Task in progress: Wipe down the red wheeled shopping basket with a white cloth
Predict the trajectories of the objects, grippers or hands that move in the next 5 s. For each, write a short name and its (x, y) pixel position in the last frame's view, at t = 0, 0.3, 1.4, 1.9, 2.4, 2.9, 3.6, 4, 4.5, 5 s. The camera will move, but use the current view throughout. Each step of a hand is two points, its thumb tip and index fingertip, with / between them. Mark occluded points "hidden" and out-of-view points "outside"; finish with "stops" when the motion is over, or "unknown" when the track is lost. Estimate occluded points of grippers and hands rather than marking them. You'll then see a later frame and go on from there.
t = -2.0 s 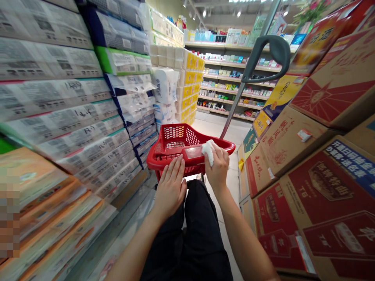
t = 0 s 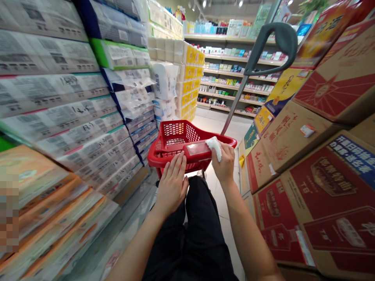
white cloth: (215, 147) (203, 151) (213, 147) (194, 154) (203, 149) (217, 145) (219, 147) (204, 149) (186, 157) (219, 156)
red wheeled shopping basket: (184, 144) (184, 144) (184, 145) (184, 144) (183, 145) (183, 145) (184, 145) (178, 145) stops
left hand: (185, 176)/(187, 156) (184, 175)/(186, 156) (185, 175)/(187, 156) (186, 176)/(187, 156) (186, 175)/(186, 156) (187, 175)/(187, 156) (186, 175)/(187, 156) (169, 170)/(168, 153) (185, 172)/(183, 150) (184, 171)/(187, 152)
right hand: (214, 149)/(212, 141) (200, 153)/(199, 143) (213, 149)/(211, 141) (189, 157)/(187, 148) (199, 151)/(201, 142) (215, 144)/(215, 139) (218, 144)/(217, 141) (202, 150)/(202, 144) (182, 163)/(184, 149) (218, 158)/(217, 150)

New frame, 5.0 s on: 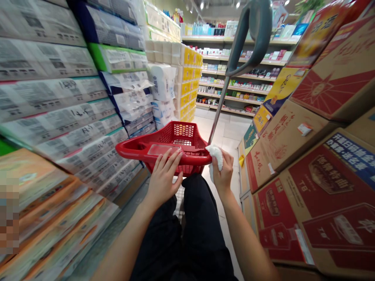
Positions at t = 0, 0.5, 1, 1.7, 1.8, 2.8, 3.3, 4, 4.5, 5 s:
white cloth: (216, 155) (200, 161) (206, 160) (213, 159) (213, 159) (204, 160) (215, 158) (205, 160) (208, 159) (211, 159)
right hand: (215, 158)/(214, 149) (195, 169)/(193, 157) (199, 167)/(199, 155) (209, 164)/(210, 151) (205, 165)/(206, 152) (189, 169)/(190, 155) (207, 168)/(206, 156) (193, 174)/(191, 160) (203, 168)/(203, 155) (201, 169)/(199, 157)

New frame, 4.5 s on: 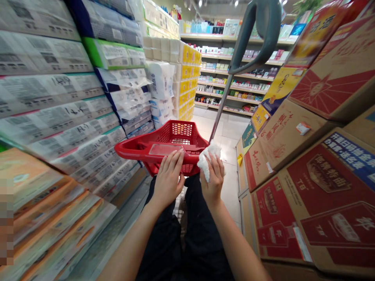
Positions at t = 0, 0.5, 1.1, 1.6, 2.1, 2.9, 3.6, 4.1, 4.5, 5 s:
white cloth: (209, 158) (211, 158) (200, 158) (213, 160) (202, 157) (201, 158) (206, 160) (215, 158) (202, 160) (214, 159)
right hand: (203, 168)/(204, 155) (201, 169)/(199, 157) (185, 170)/(185, 156) (212, 162)/(210, 150) (186, 169)/(185, 155) (186, 171)/(185, 157) (190, 173)/(189, 158) (214, 166)/(215, 153) (184, 175)/(185, 161) (214, 157)/(212, 148)

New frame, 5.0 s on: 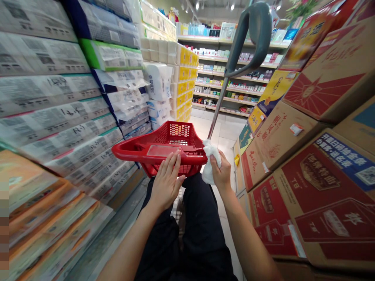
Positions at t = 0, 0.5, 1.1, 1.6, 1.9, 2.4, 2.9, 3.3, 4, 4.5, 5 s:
white cloth: (211, 160) (205, 160) (202, 160) (210, 164) (204, 162) (206, 161) (198, 159) (205, 164) (197, 172) (232, 165) (205, 161)
right hand: (211, 157)/(209, 149) (192, 175)/(190, 162) (188, 172)/(187, 158) (213, 159)/(210, 151) (198, 168)/(198, 156) (204, 171)/(204, 158) (182, 175)/(184, 159) (211, 162)/(209, 150) (195, 179)/(193, 165) (235, 160)/(237, 153) (196, 169)/(202, 152)

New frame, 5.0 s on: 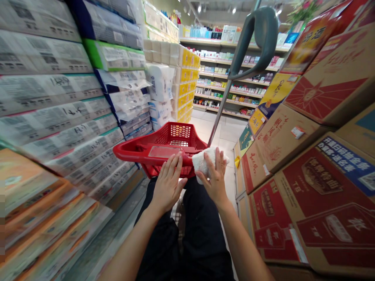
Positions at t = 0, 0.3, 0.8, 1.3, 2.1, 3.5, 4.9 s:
white cloth: (207, 162) (205, 163) (209, 163) (206, 163) (205, 164) (221, 161) (166, 155)
red wheeled shopping basket: (173, 148) (173, 147) (173, 147) (173, 147) (174, 148) (191, 149) (200, 151)
right hand: (198, 171)/(204, 154) (185, 171)/(186, 155) (210, 168)/(208, 155) (188, 172)/(188, 157) (185, 171)/(186, 155) (221, 160)/(213, 156) (162, 161)/(149, 155)

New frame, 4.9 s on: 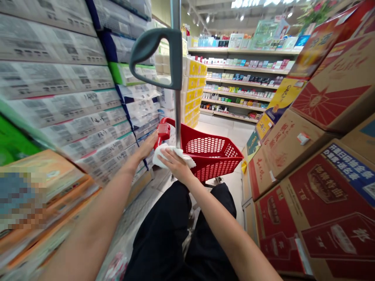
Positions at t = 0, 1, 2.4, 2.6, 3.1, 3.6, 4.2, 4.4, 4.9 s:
white cloth: (172, 158) (174, 125) (152, 89) (157, 119) (152, 89) (153, 115) (155, 126) (150, 84) (155, 117)
red wheeled shopping basket: (203, 155) (198, 165) (187, 162) stops
left hand: (157, 134)/(161, 131) (162, 170)/(176, 163) (153, 161)/(169, 162) stops
right hand: (168, 163)/(157, 157) (174, 138)/(158, 136) (153, 108)/(124, 100) (156, 136)/(136, 132) (153, 111)/(126, 103) (156, 126)/(134, 125) (157, 137)/(137, 139) (151, 107)/(124, 98) (156, 130)/(139, 129)

